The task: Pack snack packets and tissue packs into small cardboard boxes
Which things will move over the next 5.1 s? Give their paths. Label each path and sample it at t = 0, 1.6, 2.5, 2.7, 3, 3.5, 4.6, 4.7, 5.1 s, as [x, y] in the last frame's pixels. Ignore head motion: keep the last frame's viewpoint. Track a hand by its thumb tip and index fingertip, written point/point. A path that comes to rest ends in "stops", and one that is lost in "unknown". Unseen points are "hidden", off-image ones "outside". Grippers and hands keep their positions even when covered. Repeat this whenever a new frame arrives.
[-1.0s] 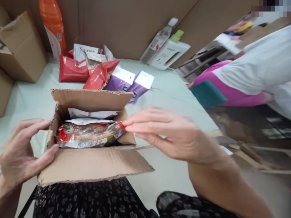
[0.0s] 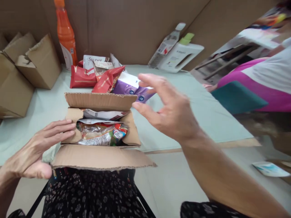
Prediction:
small cardboard box with taped flaps: [101, 128] [145, 128] [234, 73] [226, 73] [221, 75] [205, 59] [197, 68] stops
cardboard box with barcode on flap: [40, 64] [40, 64] [40, 64] [40, 64] [40, 64] [40, 64] [40, 64] [40, 64] [41, 70]
purple and white tissue pack: [145, 93] [145, 93] [145, 93] [145, 93] [145, 93] [145, 93] [141, 111] [141, 110] [140, 108]
left hand: [48, 178]/[75, 134] [102, 138]/[120, 126] [192, 73]/[208, 55] [182, 114]/[182, 98] [185, 143]/[184, 126] [185, 154]/[189, 137] [30, 96]/[24, 85] [26, 91]/[19, 80] [36, 68]/[35, 64]
right hand: [135, 104]/[130, 85] [165, 149]/[159, 132] [223, 85]/[228, 75] [225, 87]/[231, 77] [223, 90]/[227, 81] [204, 64]/[211, 62] [145, 115]/[141, 98] [145, 115]/[140, 98] [142, 115]/[140, 98]

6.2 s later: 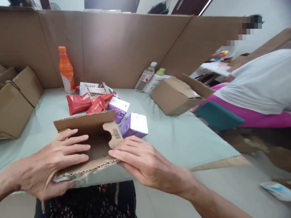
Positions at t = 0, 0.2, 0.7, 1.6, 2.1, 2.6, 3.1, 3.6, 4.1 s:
cardboard box with barcode on flap: [89, 144] [93, 143] [90, 143] [85, 144] [89, 143] [97, 143] [99, 142] [99, 143] [100, 133]
purple and white tissue pack: [135, 126] [135, 126] [134, 126] [89, 140] [86, 145] [87, 146] [93, 145] [94, 143] hidden
left hand: [71, 177]/[91, 162] [72, 168]/[77, 162] [55, 159]/[65, 165] [58, 161]/[68, 164] [61, 160]/[71, 162] [65, 162]/[74, 162] [71, 157]/[79, 158] [75, 154]/[81, 158] [83, 152]/[86, 156]
right hand: [120, 159]/[109, 157] [124, 158]/[113, 161] [133, 136]/[135, 115] [96, 150]/[81, 136] [101, 149]/[91, 133] [99, 147]/[99, 142] [96, 138]/[101, 141] [91, 133]/[94, 137] unknown

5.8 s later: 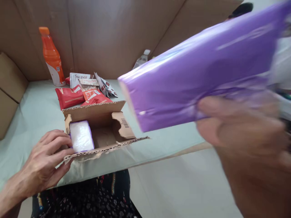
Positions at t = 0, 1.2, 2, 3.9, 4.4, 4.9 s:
cardboard box with barcode on flap: [98, 132] [87, 140] [90, 144] [115, 128] [100, 133] [181, 127]
purple and white tissue pack: hidden [112, 118] [113, 129] [105, 123] hidden hidden
left hand: [69, 152]/[77, 154] [74, 160]/[77, 164] [75, 160]/[79, 164] unknown

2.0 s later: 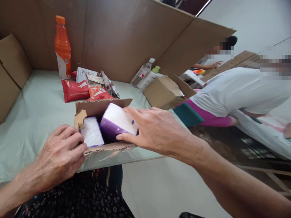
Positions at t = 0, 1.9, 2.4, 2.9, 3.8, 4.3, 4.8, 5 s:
cardboard box with barcode on flap: [107, 128] [126, 118] [112, 123] [169, 126] [182, 119] [188, 116] stops
cardboard box with glossy tape strips: [7, 94] [7, 94] [7, 94] [7, 94] [7, 94] [7, 94] [7, 94] outside
purple and white tissue pack: [119, 122] [113, 116] hidden hidden hidden hidden hidden hidden
red snack bag: [101, 96] [101, 96] [101, 96] [101, 96] [101, 96] [101, 96] [94, 110] [95, 114]
right hand: [118, 132]/[125, 118] [129, 129]/[125, 106] [120, 141]/[112, 117] [164, 146]/[165, 126] unknown

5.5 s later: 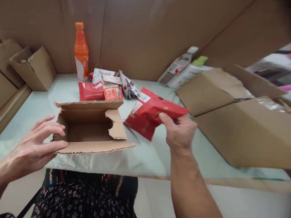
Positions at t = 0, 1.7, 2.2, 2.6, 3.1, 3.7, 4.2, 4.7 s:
cardboard box with glossy tape strips: [89, 128] [102, 130] [99, 131] [101, 134] [101, 134] [106, 136] [105, 132] [103, 127]
red snack bag: [152, 113] [89, 136] [101, 141] [101, 140] [108, 136] [109, 135] [109, 135] [112, 135]
white pouch with brown print: [127, 86] [127, 86] [127, 86] [127, 86] [127, 86] [125, 83] [135, 86] [188, 59]
left hand: [53, 141]/[66, 147] [63, 142]/[69, 141] [77, 148]/[93, 138] [83, 145]/[95, 138] [72, 148]/[95, 133] [74, 144]/[98, 133] [77, 144]/[96, 139] [85, 140]/[97, 137]
right hand: [158, 113]/[160, 114] [89, 129]/[91, 136] [99, 134]/[95, 139] [101, 136]/[101, 139] [126, 134]/[125, 140] [126, 84]/[128, 84] [144, 85]/[140, 90] [247, 68]/[218, 92]

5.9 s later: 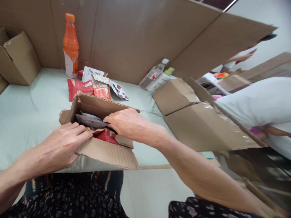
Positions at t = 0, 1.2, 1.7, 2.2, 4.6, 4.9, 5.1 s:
cardboard box with glossy tape strips: [100, 128] [104, 124] [111, 126] [164, 99] [159, 93] stops
small open cardboard box: [19, 58] [19, 58] hidden hidden hidden [60, 131] [93, 136]
left hand: [75, 143]/[93, 137] [75, 120]/[83, 112] [88, 131]/[101, 117] [141, 106]/[142, 90] unknown
right hand: [114, 124]/[111, 129] [122, 151]/[118, 125] [131, 147]/[131, 132] [163, 112]/[174, 102] [157, 145]/[159, 141] [157, 144]/[157, 140] [157, 145]/[156, 141]

